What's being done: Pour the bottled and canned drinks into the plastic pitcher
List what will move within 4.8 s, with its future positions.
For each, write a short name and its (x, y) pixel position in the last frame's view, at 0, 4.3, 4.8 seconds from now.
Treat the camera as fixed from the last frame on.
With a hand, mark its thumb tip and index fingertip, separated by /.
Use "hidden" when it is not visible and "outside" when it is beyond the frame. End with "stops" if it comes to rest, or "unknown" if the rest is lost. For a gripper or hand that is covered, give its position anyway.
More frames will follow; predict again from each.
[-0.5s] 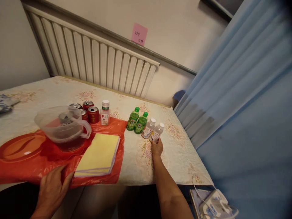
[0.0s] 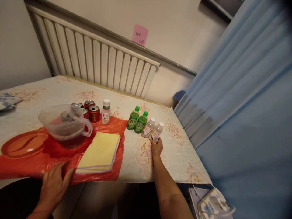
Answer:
right hand: (153, 140)/(158, 137) (153, 152)/(153, 148) (153, 152)/(153, 149)

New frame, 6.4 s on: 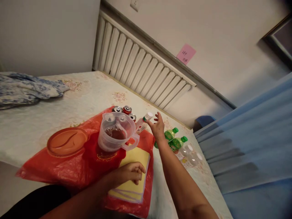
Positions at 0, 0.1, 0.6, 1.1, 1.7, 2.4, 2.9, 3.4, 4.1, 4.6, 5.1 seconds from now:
clear bottle with green neck band: (142, 123) (142, 123) (153, 140) (147, 161) (146, 166) (141, 169) (138, 169) (135, 170) (129, 145) (125, 142) (126, 142)
white bottle cap: (149, 116) (150, 115) (166, 129) (159, 150) (161, 147) hidden hidden hidden (132, 164) stops
clear plastic pitcher: (116, 134) (116, 134) (116, 134) (116, 134) (116, 134) (116, 134) (115, 134) (121, 129) (166, 140) (167, 148) (163, 148)
left hand: (141, 178)/(144, 174) (141, 178)/(143, 174) (138, 169)/(138, 153) (140, 176)/(141, 155) (133, 185)/(137, 159) (128, 191)/(134, 162) (122, 195)/(133, 164) (115, 197)/(129, 165) (120, 160)/(124, 140) (118, 154)/(121, 136) (118, 154)/(121, 137)
right hand: (146, 121)/(157, 112) (143, 119)/(152, 110) (158, 132)/(163, 124) (154, 155)/(157, 142) (161, 146)/(160, 141) unknown

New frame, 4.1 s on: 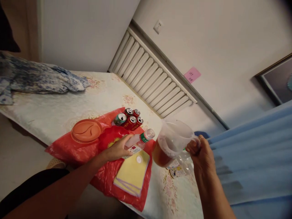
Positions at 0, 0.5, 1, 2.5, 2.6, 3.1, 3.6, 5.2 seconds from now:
clear bottle with green neck band: (137, 143) (133, 140) (134, 141) (134, 142) (134, 142) (134, 142) (134, 142) (127, 134)
clear plastic pitcher: (172, 143) (172, 149) (170, 149) (170, 147) (170, 147) (170, 147) (170, 147) (158, 144)
left hand: (131, 153)/(134, 138) (129, 148)/(132, 134) (128, 149)/(132, 135) (131, 150)/(132, 136) (131, 150)/(132, 136) (131, 150)/(132, 137) (131, 150)/(132, 137) (125, 141)/(128, 129)
right hand: (198, 134)/(199, 147) (197, 135)/(199, 149) (192, 131)/(195, 147) (186, 127)/(192, 139) (186, 127)/(192, 139) (185, 127)/(191, 139) (185, 127)/(190, 139) (181, 132)/(184, 143)

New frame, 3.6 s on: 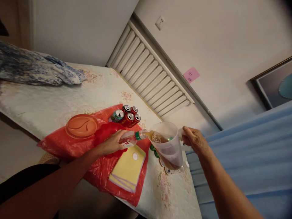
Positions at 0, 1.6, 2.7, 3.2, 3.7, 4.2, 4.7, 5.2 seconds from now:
clear bottle with green neck band: (130, 139) (124, 131) hidden (110, 126) (130, 163) (146, 185) (157, 197) (156, 198)
white bottle cap: (135, 156) (135, 156) (135, 156) (135, 156) (153, 162) (182, 171) (202, 190) (198, 192)
clear plastic pitcher: (167, 145) (155, 142) (127, 127) (128, 130) stops
left hand: (127, 147)/(129, 134) (122, 138)/(125, 126) unknown
right hand: (182, 126)/(187, 138) (179, 131)/(180, 141) (149, 130)/(146, 139) (144, 143)/(144, 141) unknown

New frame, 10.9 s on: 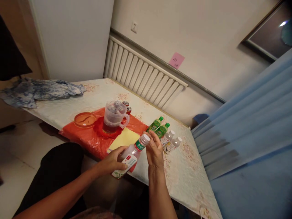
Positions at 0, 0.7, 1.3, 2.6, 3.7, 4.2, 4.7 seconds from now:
clear bottle with green neck band: (130, 155) (132, 156) (133, 153) (174, 158) (181, 152) stops
white bottle cap: (146, 138) (147, 138) (147, 137) (186, 151) (190, 147) stops
left hand: (127, 167)/(132, 150) (129, 167)/(133, 150) (130, 163)/(133, 147) (132, 143)/(132, 140) stops
right hand: (149, 140)/(150, 132) (147, 140)/(149, 133) (146, 143)/(149, 134) (172, 160)/(176, 154) (179, 153)/(184, 149) (173, 157)/(176, 155) (173, 157)/(176, 155)

